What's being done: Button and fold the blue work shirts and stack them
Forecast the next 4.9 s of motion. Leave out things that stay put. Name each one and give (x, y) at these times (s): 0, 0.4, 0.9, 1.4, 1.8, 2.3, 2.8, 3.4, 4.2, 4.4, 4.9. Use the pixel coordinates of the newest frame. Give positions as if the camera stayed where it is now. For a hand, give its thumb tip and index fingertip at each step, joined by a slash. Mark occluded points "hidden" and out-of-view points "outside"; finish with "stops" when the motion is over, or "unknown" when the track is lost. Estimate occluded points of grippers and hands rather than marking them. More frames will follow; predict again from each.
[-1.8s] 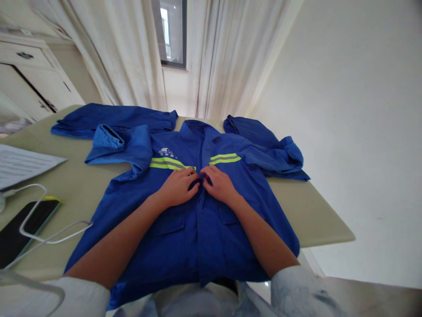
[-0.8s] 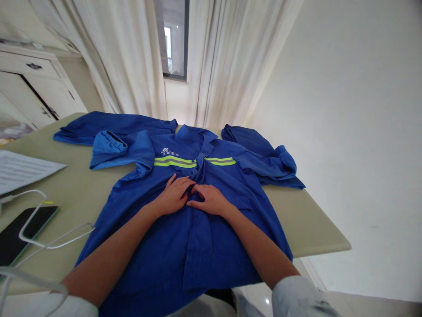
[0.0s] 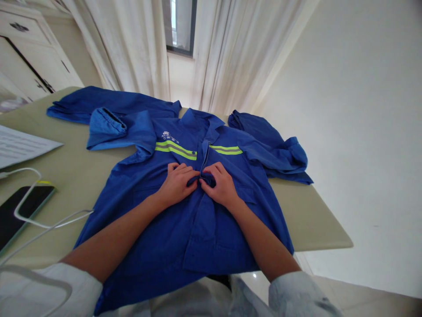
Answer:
left hand: (196, 180)/(200, 177) (197, 180)/(196, 181) (197, 180)/(197, 179) (196, 179)/(198, 181) (196, 179)/(198, 179) (186, 173)/(190, 170) (196, 188)/(201, 188) (210, 207)/(214, 207) (209, 210)/(203, 215) (185, 166)/(189, 162) (194, 151)/(193, 141)
right hand: (203, 180)/(202, 175) (203, 179)/(202, 179) (204, 180)/(203, 180) (203, 181)/(203, 181) (204, 178)/(206, 179) (215, 175)/(210, 171) (207, 226)/(220, 229) (214, 215)/(214, 215) (216, 217)/(221, 227) (224, 223)/(222, 204) (199, 146)/(205, 138)

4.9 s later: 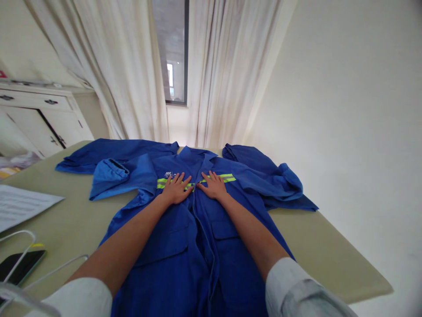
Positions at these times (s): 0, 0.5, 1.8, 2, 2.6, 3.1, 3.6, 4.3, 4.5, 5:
blue work shirt with neon yellow stripes: (199, 222) (200, 210) (196, 208) (197, 211) (196, 210) (197, 211) (201, 218) (201, 227) (199, 226) (199, 221)
left hand: (192, 187)/(191, 177) (185, 158)/(184, 155) (181, 150)/(180, 148) (183, 155)/(181, 154) (173, 164)/(176, 165) (187, 178)/(187, 174) (197, 279)/(200, 243) outside/(207, 309) (201, 304)/(205, 276) (202, 267)/(200, 256)
right hand: (196, 182)/(202, 173) (209, 155)/(209, 155) unknown

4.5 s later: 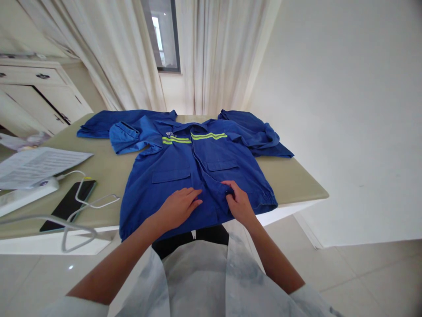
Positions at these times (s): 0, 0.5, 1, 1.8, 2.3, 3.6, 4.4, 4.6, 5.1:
left hand: (201, 200)/(203, 192) (201, 188)/(200, 183) (201, 187)/(201, 185) (200, 176)/(200, 174) (200, 173)/(200, 175) (199, 174)/(198, 173) (199, 173)/(192, 170) stops
right hand: (229, 196)/(221, 185) (231, 195)/(227, 183) (203, 183)/(201, 174) (202, 172)/(205, 173) (203, 174)/(203, 175) (199, 175)/(200, 175) (201, 174)/(198, 176) (199, 174)/(199, 174) (197, 175)/(200, 173)

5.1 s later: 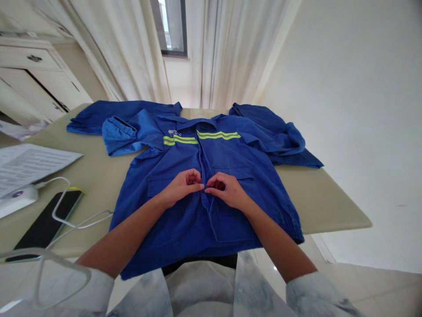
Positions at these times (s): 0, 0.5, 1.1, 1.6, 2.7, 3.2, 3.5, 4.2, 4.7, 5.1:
left hand: (207, 188)/(199, 181) (209, 186)/(203, 179) (204, 192)/(205, 179) (205, 184)/(205, 177) (201, 174)/(202, 174) (199, 167)/(201, 167) (200, 166)/(202, 166) (203, 165)/(199, 162) stops
right hand: (204, 190)/(207, 187) (207, 187)/(209, 187) (207, 186)/(209, 188) (206, 190)/(208, 181) (207, 169)/(204, 167) (205, 169)/(201, 169) (206, 164)/(203, 168) stops

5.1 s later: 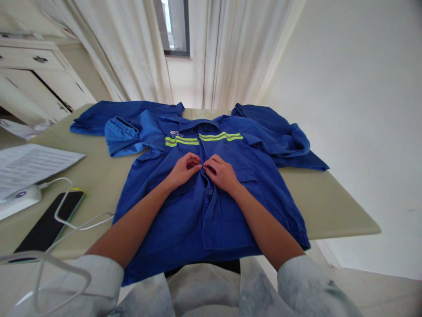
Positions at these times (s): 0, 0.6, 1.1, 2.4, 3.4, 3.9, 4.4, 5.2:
left hand: (204, 167)/(199, 162) (202, 166)/(195, 160) (205, 169)/(199, 161) (202, 157)/(202, 155) (200, 155)/(201, 154) (200, 152)/(201, 155) (203, 152)/(204, 150) (200, 153)/(203, 149)
right hand: (205, 168)/(203, 168) (202, 167)/(203, 164) (203, 164)/(204, 164) (210, 163)/(208, 154) (208, 153)/(205, 151) (208, 153)/(205, 151) (207, 152)/(204, 150) (204, 153)/(203, 152)

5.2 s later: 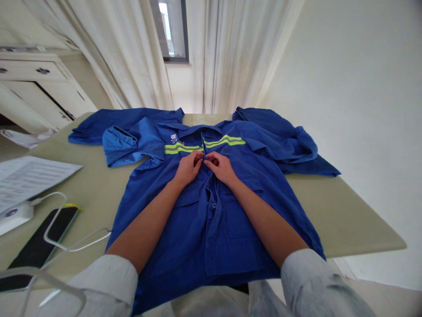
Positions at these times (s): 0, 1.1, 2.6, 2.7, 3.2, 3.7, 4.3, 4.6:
left hand: (201, 160)/(204, 156) (202, 160)/(205, 160) (204, 161)/(204, 159) (204, 161)/(204, 159) (204, 160)/(200, 157) (204, 159)/(197, 155) (203, 160)/(193, 153) (203, 160)/(192, 154)

